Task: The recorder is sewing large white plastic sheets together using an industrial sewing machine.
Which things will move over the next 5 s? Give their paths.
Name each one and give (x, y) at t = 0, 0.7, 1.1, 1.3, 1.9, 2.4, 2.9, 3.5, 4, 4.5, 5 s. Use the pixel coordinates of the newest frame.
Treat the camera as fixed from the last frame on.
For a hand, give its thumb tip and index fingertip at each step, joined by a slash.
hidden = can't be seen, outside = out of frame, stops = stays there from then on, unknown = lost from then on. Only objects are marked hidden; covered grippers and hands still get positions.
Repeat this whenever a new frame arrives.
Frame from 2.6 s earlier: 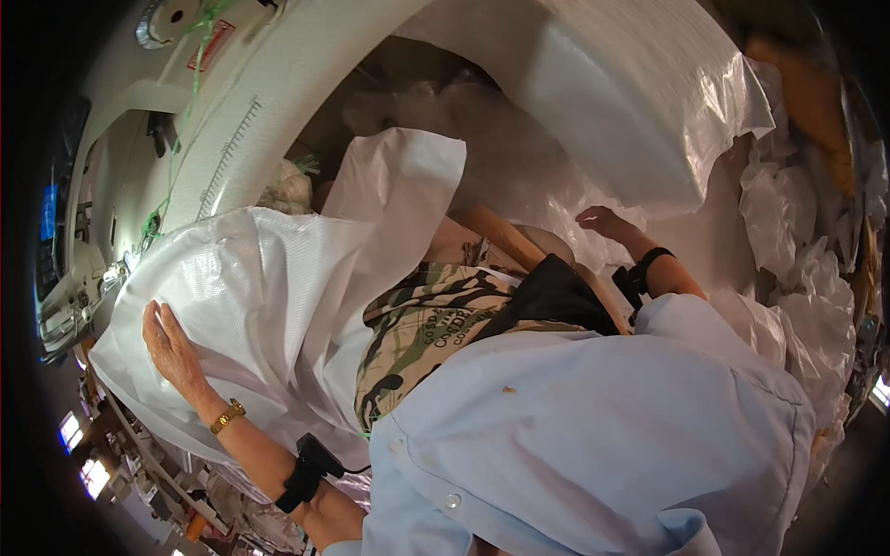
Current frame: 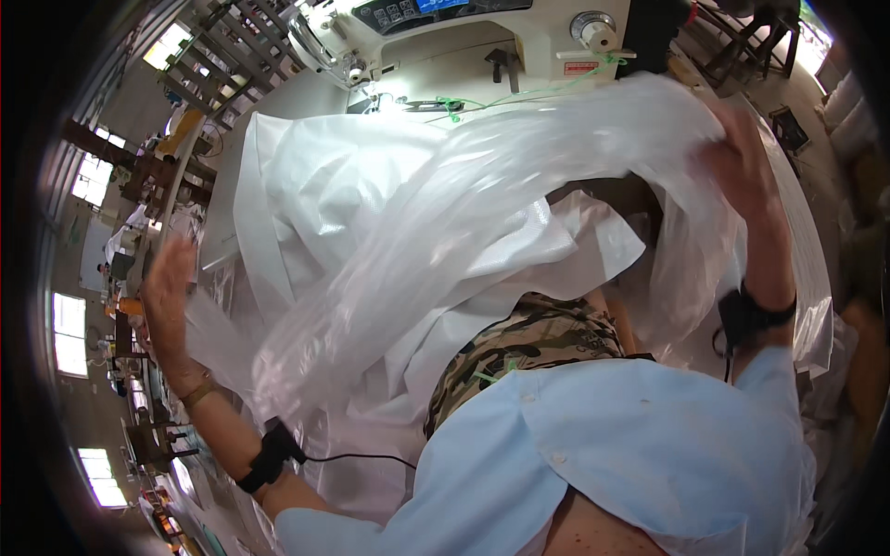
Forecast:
translucent plastic film sheet: (466, 195) (305, 257) (389, 232) (432, 190) (346, 232) (378, 258) (412, 248) (386, 257) (349, 253) (321, 264) (303, 226)
left hand: (179, 258)/(178, 234) (75, 235)/(78, 234) (131, 246)/(105, 237) (348, 178)/(283, 49) (143, 316)/(145, 305) (235, 314)/(234, 307) (505, 306)/(512, 275) (466, 266)/(467, 286) (400, 219)/(413, 226) (124, 179)/(129, 181) unknown
right hand: (689, 142)/(678, 103) (566, 296)/(557, 286) (556, 147)/(554, 153) (376, 119)/(391, 102) (478, 137)/(489, 142) (483, 98)/(482, 102) (490, 94)/(490, 102) (520, 119)/(519, 95) (487, 262)/(491, 258) (552, 349)/(552, 338) (309, 124)/(249, 11)

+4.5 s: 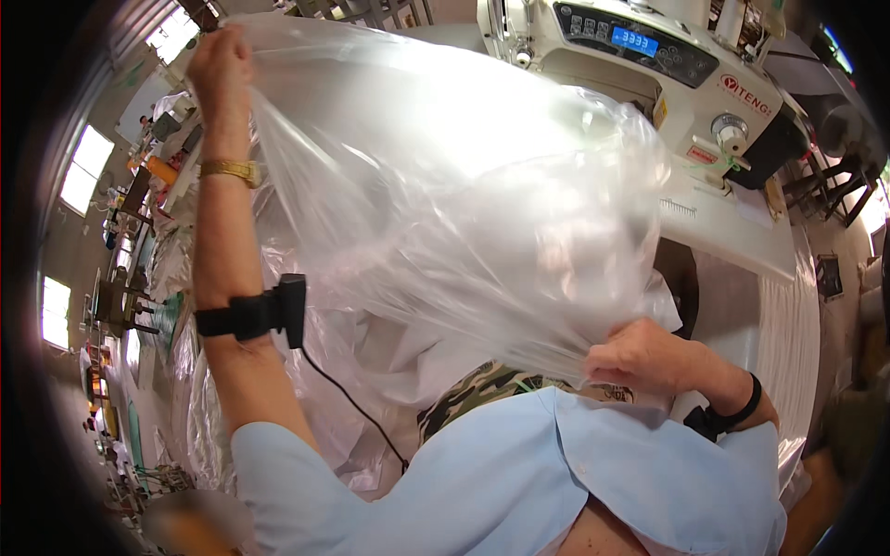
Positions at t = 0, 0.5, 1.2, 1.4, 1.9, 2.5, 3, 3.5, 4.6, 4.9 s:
white woven plastic sheet: (445, 195) (445, 195) (483, 189) (490, 202) (460, 246) (467, 236) (503, 202) (511, 206) (483, 256) (510, 212)
translucent plastic film sheet: (459, 222) (464, 178) (396, 226) (437, 233) (443, 271) (430, 268) (467, 228) (470, 227) (464, 270) (465, 247)
right hand: (600, 386)/(604, 377) (525, 88)/outside (540, 164)/(546, 145) (549, 182)/(549, 172) (553, 333)/(552, 326) (506, 186)/(507, 213) (553, 119)/(541, 112) (543, 88)/(531, 94) (539, 156)/(510, 121) (573, 116)/(575, 72)

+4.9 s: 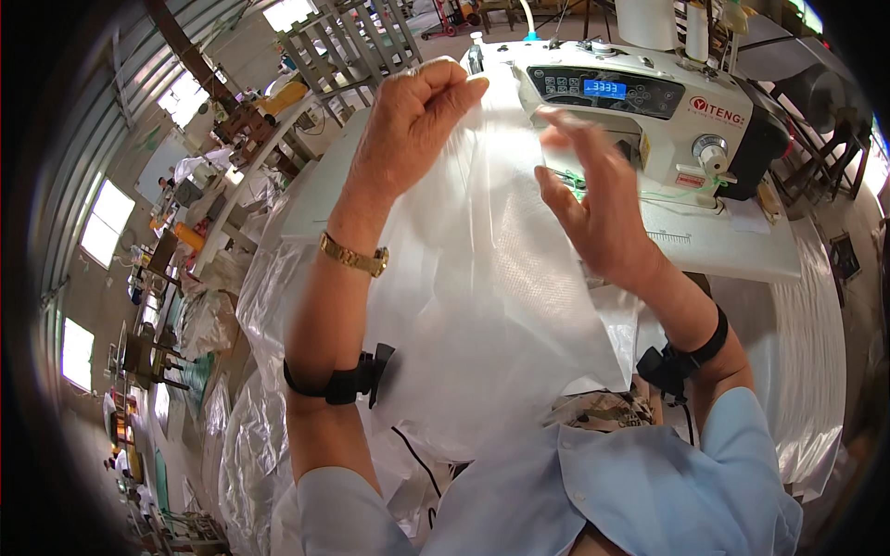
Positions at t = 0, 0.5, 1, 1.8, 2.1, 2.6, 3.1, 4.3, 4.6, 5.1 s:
white woven plastic sheet: (501, 278) (462, 281) (481, 295) (492, 281) (506, 278) (479, 292) (513, 289) (487, 307) (492, 301) (519, 295)
translucent plastic film sheet: (466, 313) (454, 303) (470, 314) (467, 289) (472, 292) (461, 304) (492, 305) (481, 320) (486, 311) (514, 307)
left hand: (488, 89)/(458, 108) (469, 56)/(445, 79) (462, 56)/(441, 77) (438, 59)/(441, 83) (448, 66)/(450, 86) (462, 84)/(466, 99) (496, 107)/(500, 121) (500, 149)/(505, 167) (501, 161)/(492, 172) (514, 172)/(506, 175)
right hand: (543, 183)/(538, 143) (518, 241)/(527, 242) (473, 232)/(471, 239) (536, 243)/(532, 257) (565, 177)/(536, 170) (531, 345)/(513, 342) (551, 134)/(542, 125) (511, 203)/(507, 178) (509, 212)/(506, 209) (522, 179)/(518, 177)

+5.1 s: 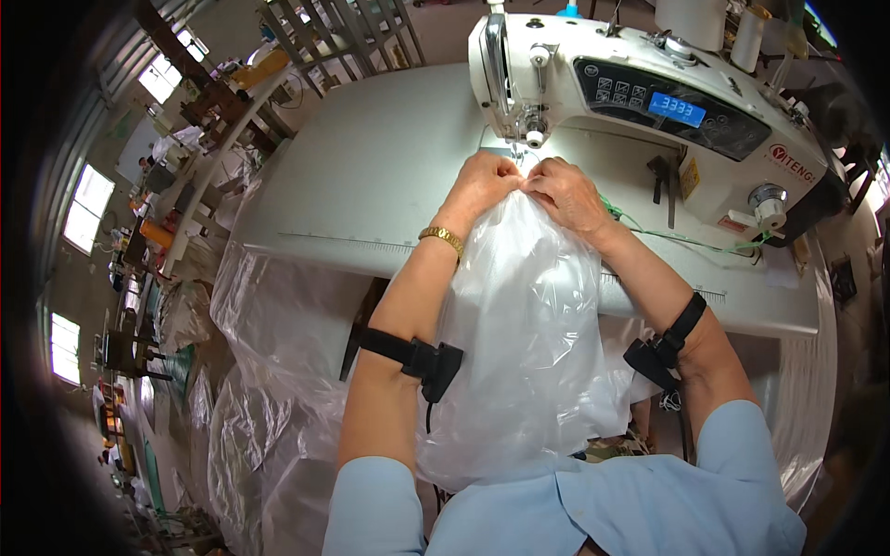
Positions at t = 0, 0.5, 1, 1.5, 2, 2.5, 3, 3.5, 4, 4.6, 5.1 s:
white woven plastic sheet: (521, 334) (512, 355) (495, 352) (496, 347) (494, 343) (495, 337) (487, 348) (496, 340) (431, 338) (418, 337) (414, 345)
translucent plastic film sheet: (515, 347) (514, 367) (492, 362) (495, 359) (492, 356) (490, 349) (463, 365) (472, 354) (382, 350) (368, 357) (388, 387)
left hand: (523, 182)/(512, 184) (529, 231)/(532, 206) (503, 218)/(518, 189) (506, 213)/(518, 188) (506, 204)/(515, 180) (489, 220)/(484, 187) (426, 481)/(369, 442) (464, 422)/(443, 397) (255, 384)/(258, 377) (297, 415)/(293, 404) (401, 440)/(406, 432)
right hand: (533, 193)/(529, 190) (525, 202)/(522, 187) (527, 200)/(522, 181) (527, 196)/(525, 177) (526, 189)/(529, 173) (519, 193)/(524, 179) (551, 215)/(545, 186) (591, 354)/(587, 346) (565, 386)/(539, 366) (503, 387)/(492, 395) (511, 404)/(499, 406)

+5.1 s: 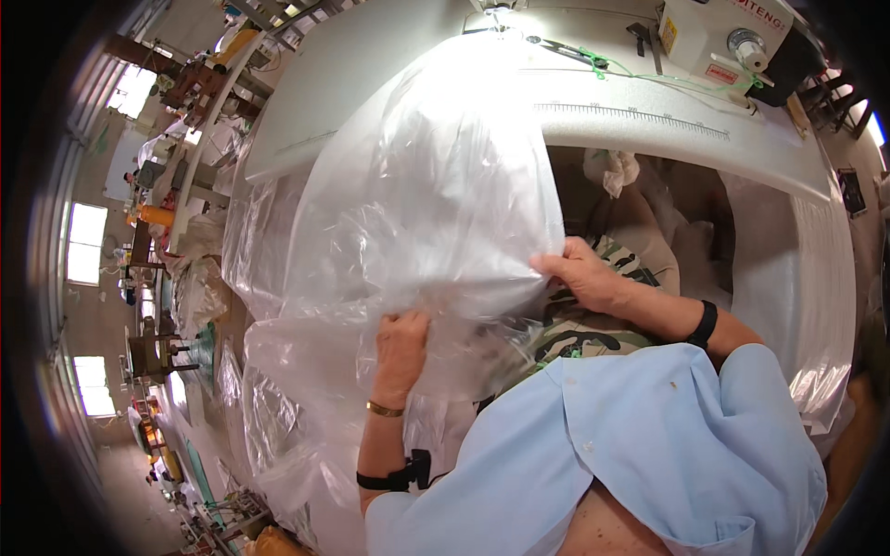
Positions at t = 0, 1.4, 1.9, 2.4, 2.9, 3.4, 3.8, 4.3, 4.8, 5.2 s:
white woven plastic sheet: (424, 215) (474, 206) (470, 205) (470, 205) (470, 205) (470, 205) (451, 184) (427, 200) (380, 184) (365, 181)
translucent plastic film sheet: (403, 271) (430, 253) (434, 241) (434, 241) (430, 215) (430, 197) (427, 201) (417, 230) (368, 217) (345, 205)
left hand: (423, 330)/(427, 320) (527, 275)/(522, 259) (327, 308)/(298, 239) (475, 297)/(460, 268) (528, 267)/(511, 251) (468, 250)/(468, 257) (530, 259)/(529, 258) (548, 265)/(543, 268) (452, 245)/(445, 244) (457, 267)/(459, 262)
right hand: (533, 258)/(521, 268) (592, 233)/(589, 192) (835, 149)/(814, 88) (863, 239)/(865, 176) (629, 174)/(608, 146) (502, 277)/(477, 231) (572, 231)/(574, 223) (556, 305)/(552, 302) (506, 194)/(504, 180) (428, 255)/(414, 244)

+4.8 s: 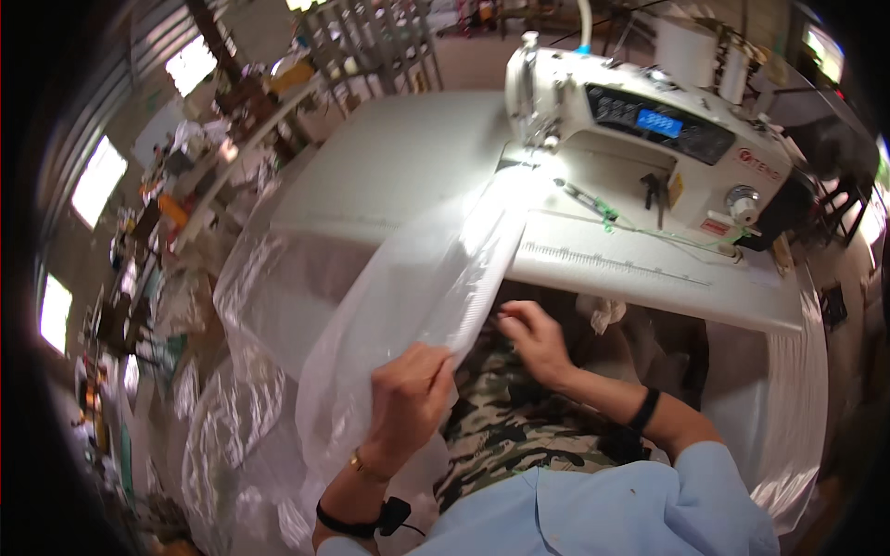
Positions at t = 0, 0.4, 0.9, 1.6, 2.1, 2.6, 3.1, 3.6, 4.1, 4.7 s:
white woven plastic sheet: (410, 299) (390, 285) (398, 331) (423, 301) (430, 279) (434, 236) (417, 218) (430, 272) (413, 287) (466, 293)
translucent plastic film sheet: (389, 320) (367, 299) (386, 356) (408, 320) (413, 294) (421, 248) (414, 239) (436, 307) (430, 326) (485, 332)
left hand: (457, 363)/(451, 360) (457, 380)/(460, 377) (482, 398)/(483, 396) (490, 390)/(499, 368) (500, 329)/(504, 326) (519, 229)/(514, 235) (504, 211)/(504, 207) (436, 392)/(390, 355) (411, 388)/(377, 362) (394, 356)/(388, 352)
right hand: (505, 322)/(505, 309) (427, 361)/(416, 347) (534, 249)/(524, 242) (519, 221)/(522, 211) (521, 225)/(522, 205) (528, 223)/(523, 212) (516, 212)/(516, 203) (547, 335)/(541, 315) (464, 345)/(459, 337) (537, 291)/(506, 308)

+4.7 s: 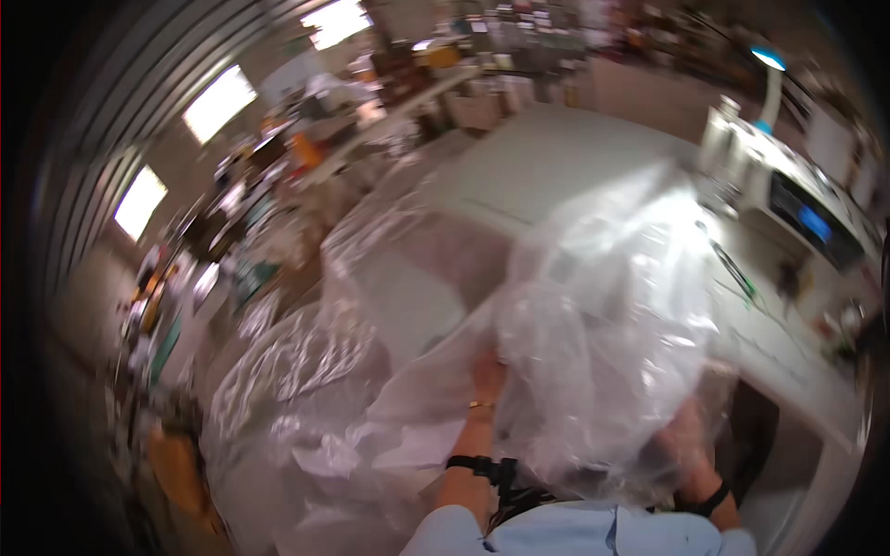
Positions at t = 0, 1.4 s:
white woven plastic sheet: (591, 320) (546, 263)
translucent plastic film sheet: (598, 361) (490, 278)
left hand: (497, 357)/(492, 352) (591, 273)/(603, 251)
right hand: (665, 338)/(631, 345) (607, 388)/(604, 390)

